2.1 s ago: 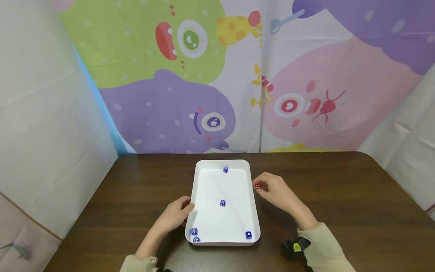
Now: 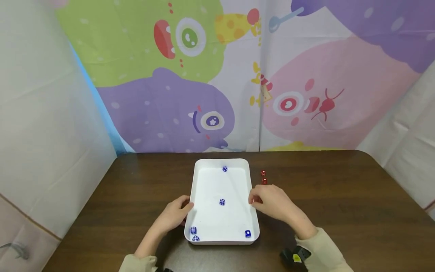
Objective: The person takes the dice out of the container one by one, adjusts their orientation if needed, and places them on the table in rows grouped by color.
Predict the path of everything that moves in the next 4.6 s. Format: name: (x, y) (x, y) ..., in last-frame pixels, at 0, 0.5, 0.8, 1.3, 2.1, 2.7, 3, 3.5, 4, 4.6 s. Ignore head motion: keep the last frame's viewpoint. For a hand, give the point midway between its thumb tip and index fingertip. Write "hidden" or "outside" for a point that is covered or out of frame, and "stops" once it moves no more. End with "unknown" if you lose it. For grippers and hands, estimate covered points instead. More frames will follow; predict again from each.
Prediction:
blue die: (248, 233) (248, 233) (248, 233) hidden hidden (252, 201) (258, 191) (270, 176) (272, 171) (273, 171)
right hand: (249, 200) (244, 212) (240, 223) (243, 230) (243, 224) (245, 200) (251, 190) (263, 174) (264, 169) (266, 171)

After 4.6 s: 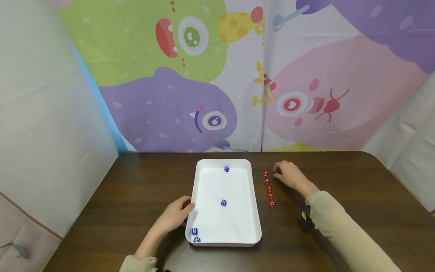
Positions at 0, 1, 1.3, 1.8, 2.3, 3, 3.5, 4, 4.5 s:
blue die: (224, 203) (224, 203) (224, 203) (224, 203) (224, 203) (224, 203) (224, 205) (230, 206) (233, 198)
right hand: (269, 172) (268, 171) (266, 170) (251, 176) (231, 189) (221, 201) (221, 203) (226, 202) (229, 194)

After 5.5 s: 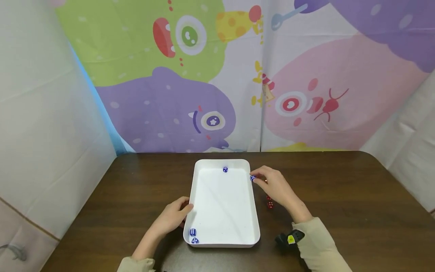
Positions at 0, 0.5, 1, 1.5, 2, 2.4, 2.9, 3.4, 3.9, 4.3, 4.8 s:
blue die: (252, 178) (268, 173) (275, 179) (278, 180) stops
right hand: (248, 175) (264, 170) (270, 174) (272, 177) (272, 177) (265, 173) (247, 184) (226, 207) (207, 230) (193, 242) (190, 245)

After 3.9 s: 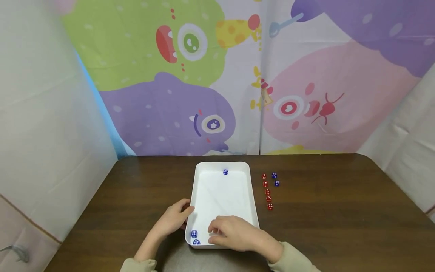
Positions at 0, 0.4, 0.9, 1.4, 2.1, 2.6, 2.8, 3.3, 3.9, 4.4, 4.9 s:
blue die: (196, 242) (196, 242) (195, 242) (195, 242) (206, 241) (216, 228) (222, 218) (241, 196) (261, 185) (272, 185) (278, 188)
right hand: (208, 230) (194, 242) (191, 246) (190, 245) (199, 244) (209, 229) (216, 217) (235, 194) (256, 182) (266, 183) (271, 186)

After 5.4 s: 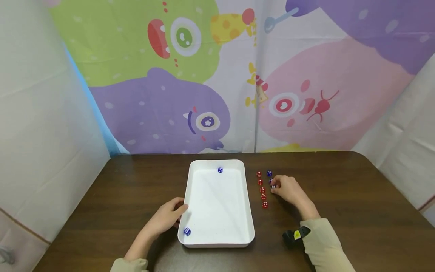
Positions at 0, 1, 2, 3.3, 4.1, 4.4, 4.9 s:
blue die: (187, 231) (187, 231) (187, 231) (193, 243) (204, 231) (217, 216) (238, 203)
right hand: (267, 185) (246, 182) (195, 230) (188, 244) (200, 230) (213, 214) (234, 199)

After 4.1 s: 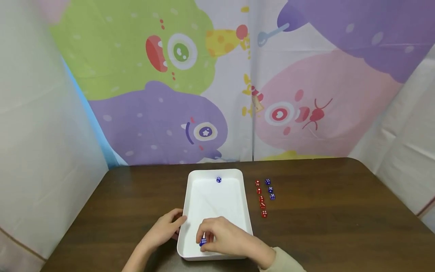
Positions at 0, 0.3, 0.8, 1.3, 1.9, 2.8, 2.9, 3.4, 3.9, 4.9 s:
blue die: (203, 242) (216, 226) (237, 212) (249, 199) (269, 196) (275, 202) (275, 202) (275, 204) hidden hidden
right hand: (199, 241) (212, 224) (233, 208) (245, 197) (263, 194) (268, 199) (268, 199) (268, 194) (248, 185) (220, 179)

